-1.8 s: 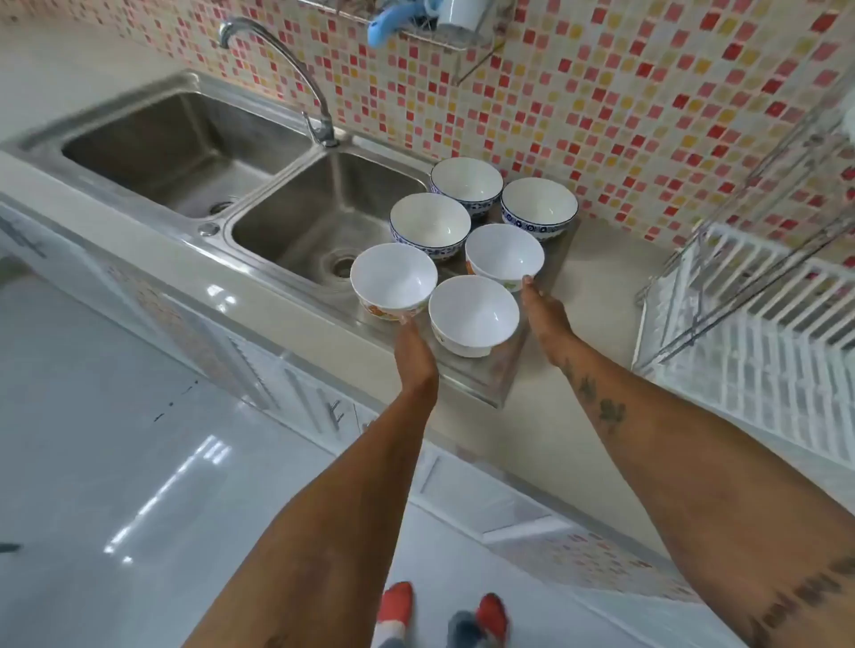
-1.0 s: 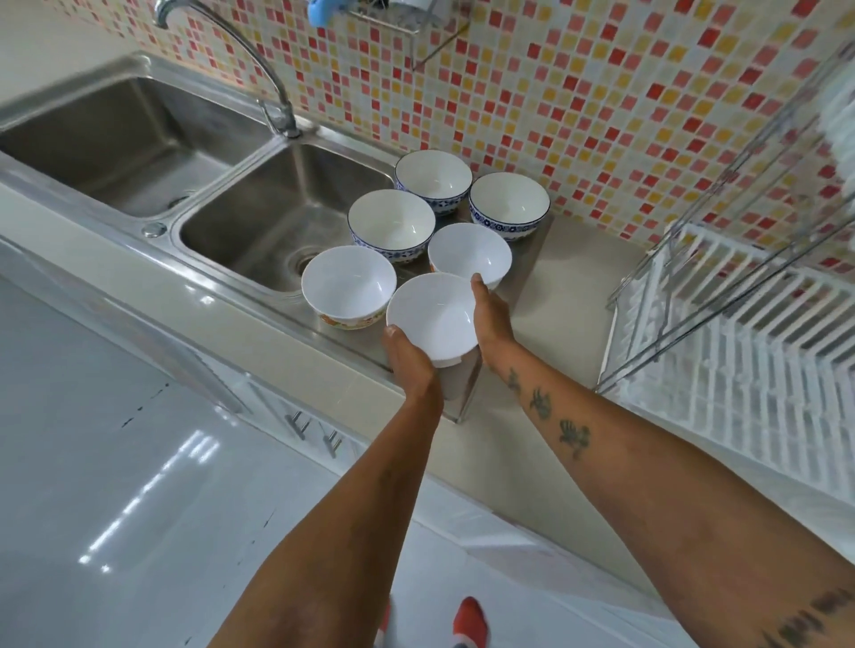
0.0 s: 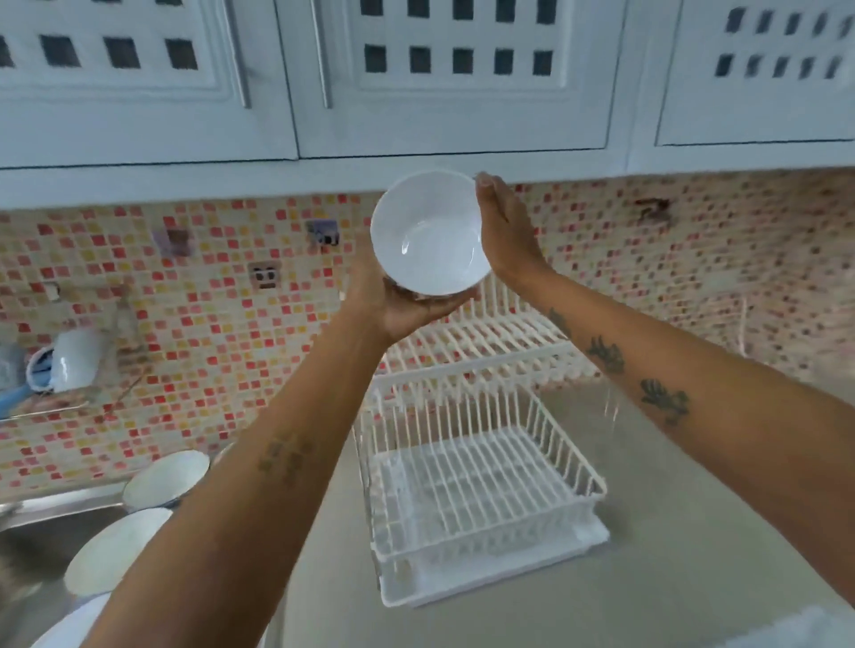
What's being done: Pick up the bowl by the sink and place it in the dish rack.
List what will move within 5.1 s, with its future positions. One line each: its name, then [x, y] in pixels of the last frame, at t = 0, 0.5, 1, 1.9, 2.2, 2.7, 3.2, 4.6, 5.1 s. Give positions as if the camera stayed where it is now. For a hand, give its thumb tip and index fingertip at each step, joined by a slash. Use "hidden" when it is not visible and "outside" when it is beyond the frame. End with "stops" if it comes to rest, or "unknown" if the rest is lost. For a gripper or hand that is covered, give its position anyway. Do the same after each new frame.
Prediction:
white bowl with colorful print: [432, 233] [543, 284] [559, 325] [543, 326] stops
white bowl with colorful print: [73, 628] [73, 628] [73, 628] [73, 628] [73, 628] [73, 628] outside [231, 292] [495, 236]
left hand: [395, 218]/[437, 236] [566, 304]/[532, 269] [556, 345]/[541, 303] [354, 279]/[349, 284] [75, 364]/[79, 390] outside outside unknown
right hand: [478, 177]/[464, 200] [550, 245]/[546, 281] [544, 300]/[560, 309] [360, 258]/[376, 279] [100, 356]/[135, 373] [110, 535]/[142, 542] [114, 605]/[128, 610] [294, 253]/[275, 266] [547, 186]/[517, 200]

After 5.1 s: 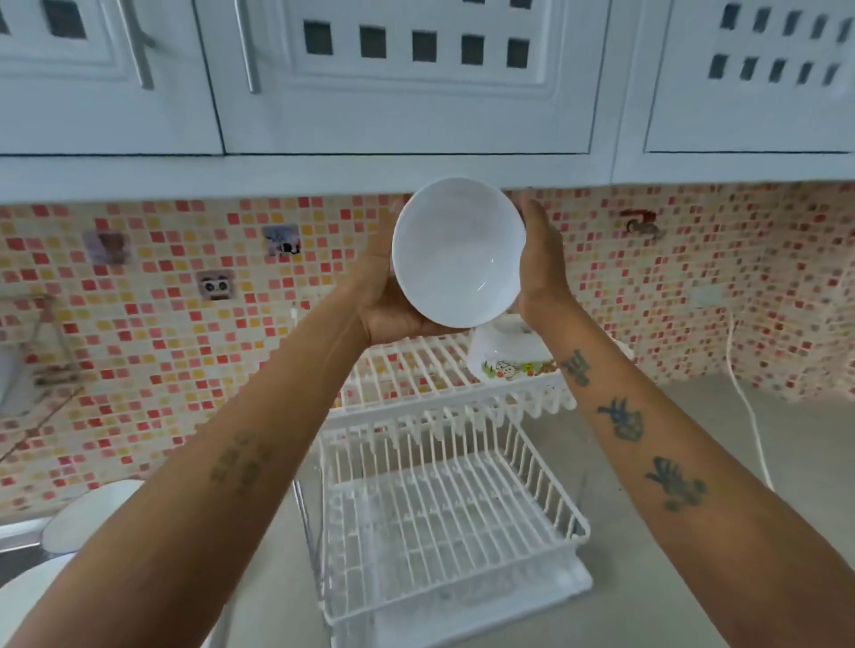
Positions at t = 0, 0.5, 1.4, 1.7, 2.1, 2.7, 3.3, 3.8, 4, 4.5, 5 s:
white bowl with colorful print: [458, 253] [530, 310] [523, 333] [509, 349] stops
white bowl with cartoon bear print: [152, 578] [152, 578] [152, 578] [152, 578] [152, 578] [152, 578] [153, 579] [154, 570] [124, 531] [118, 332] [451, 270]
left hand: [439, 238]/[454, 254] [555, 309]/[506, 275] [540, 358]/[502, 305] [408, 297]/[385, 291] [16, 363]/[61, 375] outside/[54, 615] [93, 608]/[119, 605] [89, 593]/[119, 590] [65, 564]/[91, 557] [65, 363]/[95, 340] [406, 256]/[444, 269]
right hand: [520, 195]/[486, 210] [537, 256]/[537, 267] [531, 306]/[530, 299] [458, 274]/[457, 282] [133, 301]/[133, 320] [170, 487]/[184, 500] [179, 515]/[189, 535] [183, 503]/[184, 528] [149, 458]/[169, 474] [171, 269]/[183, 268] [502, 241]/[494, 249]

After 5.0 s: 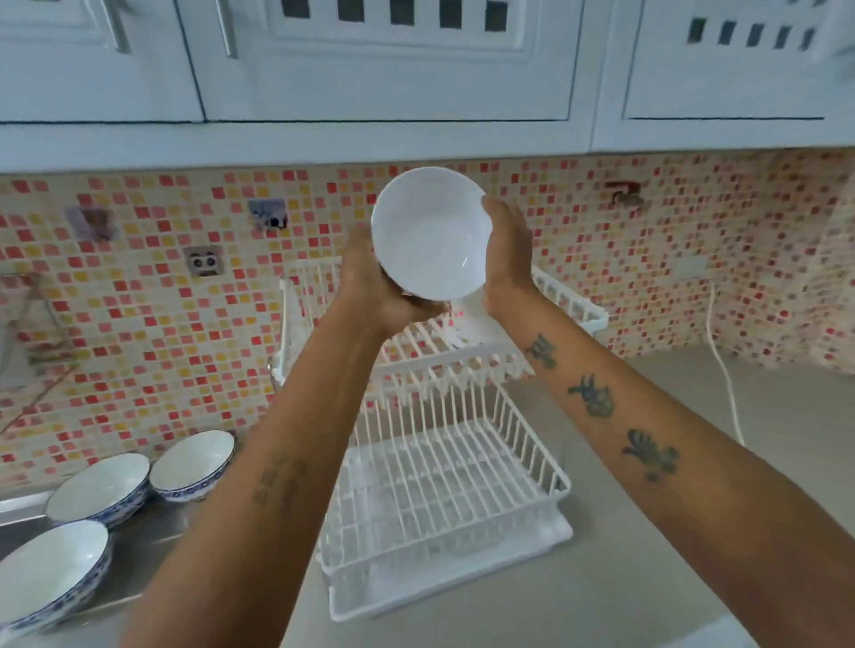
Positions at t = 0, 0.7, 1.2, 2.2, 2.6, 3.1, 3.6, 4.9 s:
white bowl with cartoon bear print: [432, 234] [511, 263] [507, 296] stops
blue-patterned ceramic bowl: [48, 576] [48, 576] [48, 576] [48, 576] [48, 576] [48, 576] [48, 576] [10, 409]
left hand: [388, 222]/[427, 235] [526, 277]/[484, 230] [519, 327]/[484, 272] [339, 221]/[326, 237] outside outside outside outside
right hand: [483, 207]/[474, 214] [546, 229]/[542, 242] [513, 268]/[524, 263] [351, 223]/[340, 229] outside [6, 490]/[20, 499] [83, 490]/[123, 511] [0, 312]/[35, 337]

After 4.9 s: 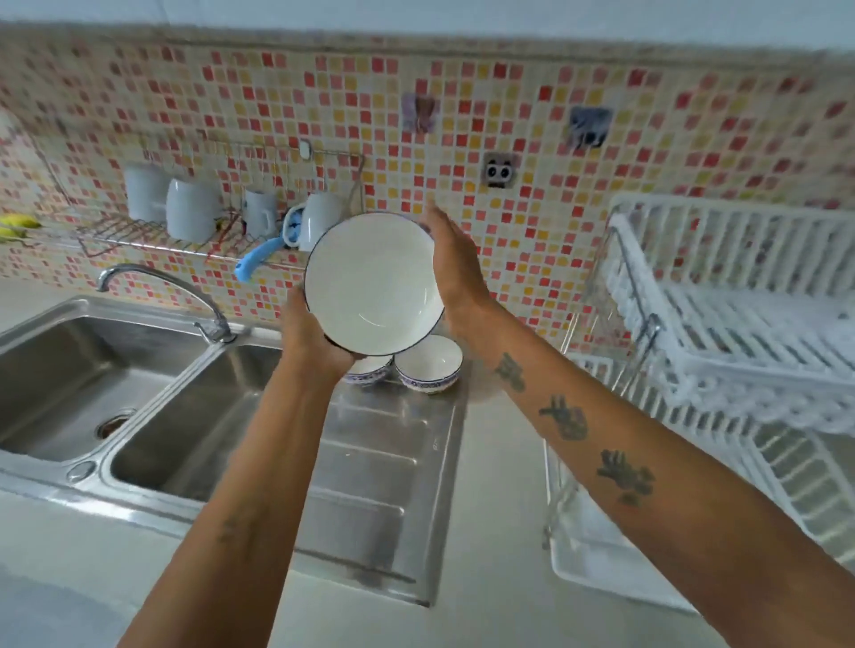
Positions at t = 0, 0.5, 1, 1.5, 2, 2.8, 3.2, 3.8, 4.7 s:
blue-patterned ceramic bowl: [374, 283] [789, 201] outside [793, 279] [777, 307] [750, 338] stops
left hand: [322, 274]/[350, 260] [703, 149]/[762, 163] [843, 173]/outside outside/[761, 248] [841, 319]/[757, 262] outside/[751, 200] [548, 178]/[525, 190] [351, 287]/[358, 311] [402, 342]/[415, 369]
right hand: [419, 196]/[406, 223] outside outside outside/[793, 276] [833, 257]/[784, 287] [811, 266]/[816, 241] [669, 175]/[726, 91] [409, 289]/[418, 287] [440, 359]/[462, 362]

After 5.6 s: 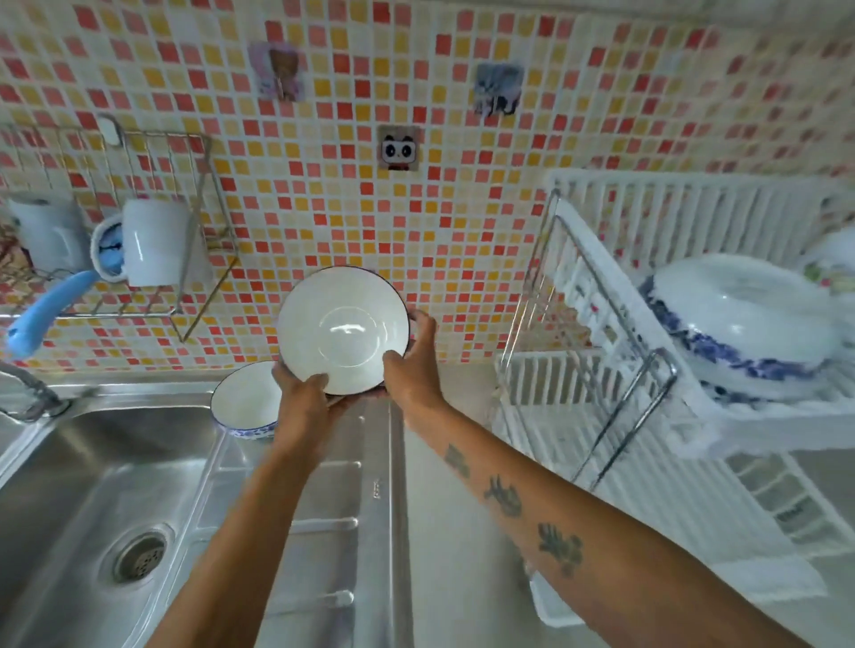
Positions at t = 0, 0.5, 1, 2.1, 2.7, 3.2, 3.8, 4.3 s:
blue-patterned ceramic bowl: [343, 330] [619, 180] outside outside [801, 313] [798, 317] outside outside
right hand: [389, 358]/[399, 312] [690, 227]/[763, 65] outside outside/[812, 250] [791, 265]/[755, 264] [804, 260]/[754, 256] [826, 97]/[781, 73] [273, 342]/[267, 345]

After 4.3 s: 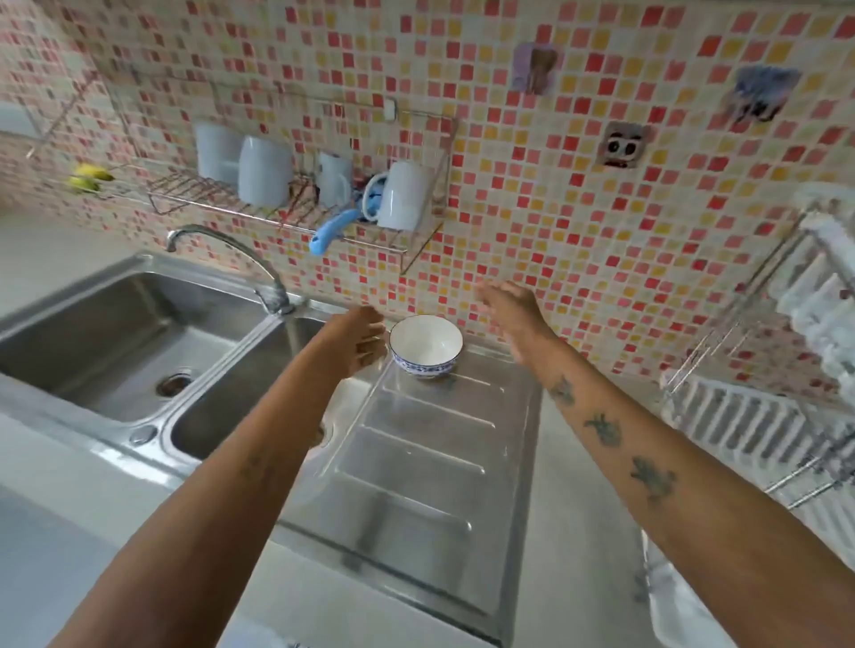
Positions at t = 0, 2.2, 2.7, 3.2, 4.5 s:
blue-patterned ceramic bowl: [426, 346] outside outside outside outside
right hand: [475, 293]/[470, 294] outside outside outside outside

